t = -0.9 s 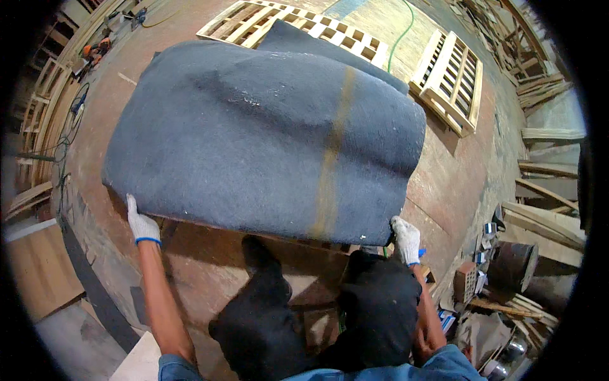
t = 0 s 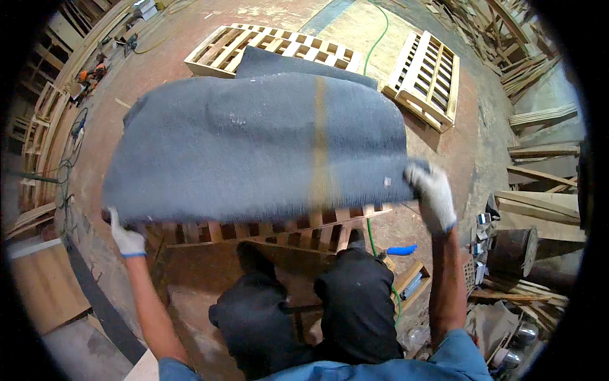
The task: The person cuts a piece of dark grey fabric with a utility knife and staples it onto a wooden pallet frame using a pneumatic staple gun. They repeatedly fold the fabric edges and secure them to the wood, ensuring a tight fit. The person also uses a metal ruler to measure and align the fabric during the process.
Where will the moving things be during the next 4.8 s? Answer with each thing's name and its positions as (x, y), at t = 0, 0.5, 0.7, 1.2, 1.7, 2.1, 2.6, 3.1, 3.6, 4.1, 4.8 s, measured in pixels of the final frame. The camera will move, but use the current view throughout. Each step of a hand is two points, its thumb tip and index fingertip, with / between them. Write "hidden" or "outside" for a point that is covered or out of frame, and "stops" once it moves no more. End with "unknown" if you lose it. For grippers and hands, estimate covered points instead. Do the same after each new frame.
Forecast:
dark grey fabric with yellow stripe: (262, 145) (260, 121) (254, 75) (263, 90) (274, 156) (263, 170) (262, 179) (266, 176) (266, 174) (277, 162) (296, 166)
left hand: (113, 205)/(120, 197) (89, 174)/(95, 167) (96, 130)/(105, 126) (87, 168)/(94, 161) (144, 217)/(144, 214) (150, 233)/(150, 232) (155, 251)/(160, 256) (156, 234)/(152, 255) (148, 228)/(152, 239) (186, 264)/(177, 252) (292, 239)/(305, 215)
right hand: (411, 169)/(405, 168) (427, 124)/(416, 113) (410, 48)/(402, 48) (434, 100)/(424, 93) (376, 195)/(378, 204) (382, 192)/(388, 199) (378, 199)/(387, 202) (378, 192)/(389, 193) (378, 190)/(387, 189) (373, 193)/(384, 191) (370, 191)/(381, 193)

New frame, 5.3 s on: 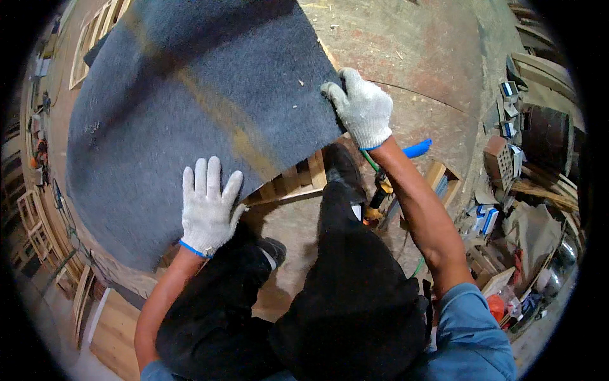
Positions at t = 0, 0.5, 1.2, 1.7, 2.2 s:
dark grey fabric with yellow stripe: (195, 114) (192, 86) (209, 84) (211, 86) (220, 85)
left hand: (238, 207)/(235, 173) (246, 174)/(250, 140) (272, 92)/(281, 60) unknown
right hand: (323, 88)/(344, 82) (322, 85)/(342, 77) (342, 107)/(357, 111) (330, 102)/(356, 111) (336, 100)/(357, 106)

